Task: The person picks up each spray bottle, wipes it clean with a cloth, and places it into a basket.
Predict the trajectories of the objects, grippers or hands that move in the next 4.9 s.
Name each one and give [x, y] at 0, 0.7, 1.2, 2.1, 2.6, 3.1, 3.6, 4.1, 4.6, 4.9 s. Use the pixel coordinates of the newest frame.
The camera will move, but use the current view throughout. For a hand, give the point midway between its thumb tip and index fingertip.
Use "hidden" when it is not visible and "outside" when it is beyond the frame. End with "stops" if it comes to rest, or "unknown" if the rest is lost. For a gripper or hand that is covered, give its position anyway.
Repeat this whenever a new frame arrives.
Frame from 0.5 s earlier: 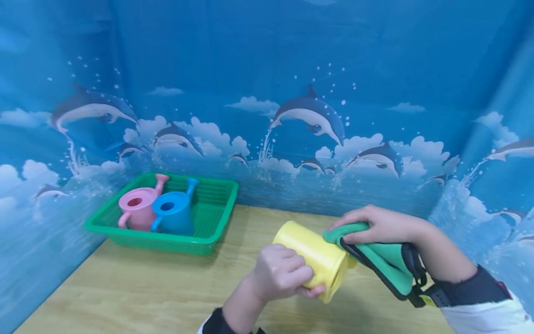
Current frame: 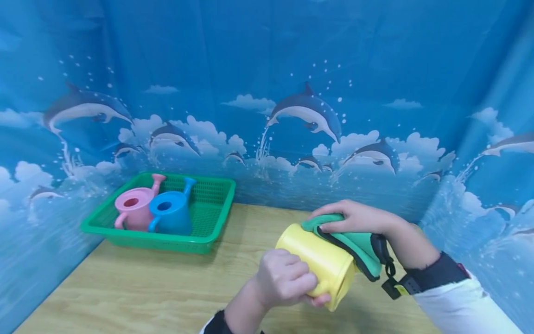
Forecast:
yellow watering can: [317, 264] [320, 269] [322, 270] [316, 263] [319, 269] [313, 265] [315, 269] [311, 268] [303, 262] [297, 254]
green cloth with black trim: [350, 245] [338, 237] [341, 240] [365, 252] [345, 243] [362, 262] [374, 280] [359, 270] [360, 272] [358, 260]
left hand: [313, 292] [317, 298] [315, 298] [309, 287] [311, 294] [303, 284] [302, 284] [301, 283] [294, 274] [288, 263]
right hand: [311, 225] [298, 219] [303, 220] [321, 231] [302, 225] [314, 243] [324, 259] [312, 243] [318, 248] [323, 231]

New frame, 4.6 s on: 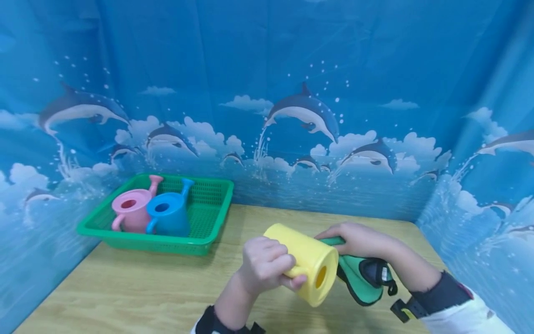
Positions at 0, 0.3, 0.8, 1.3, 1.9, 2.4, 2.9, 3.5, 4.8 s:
yellow watering can: [302, 262] [295, 254] [270, 230] [236, 205] [200, 196] [194, 194] [194, 199] [200, 205] [204, 215]
green cloth with black trim: [359, 272] [356, 259] [358, 251] [358, 253] [370, 260] [394, 262] [403, 262] stops
left hand: [293, 274] [287, 264] [258, 238] [215, 214] [173, 205] [171, 201] [175, 201] [184, 204] [189, 219]
right hand: [316, 248] [321, 231] [332, 222] [335, 223] [352, 225] [382, 227] [390, 228] [390, 227] [386, 227]

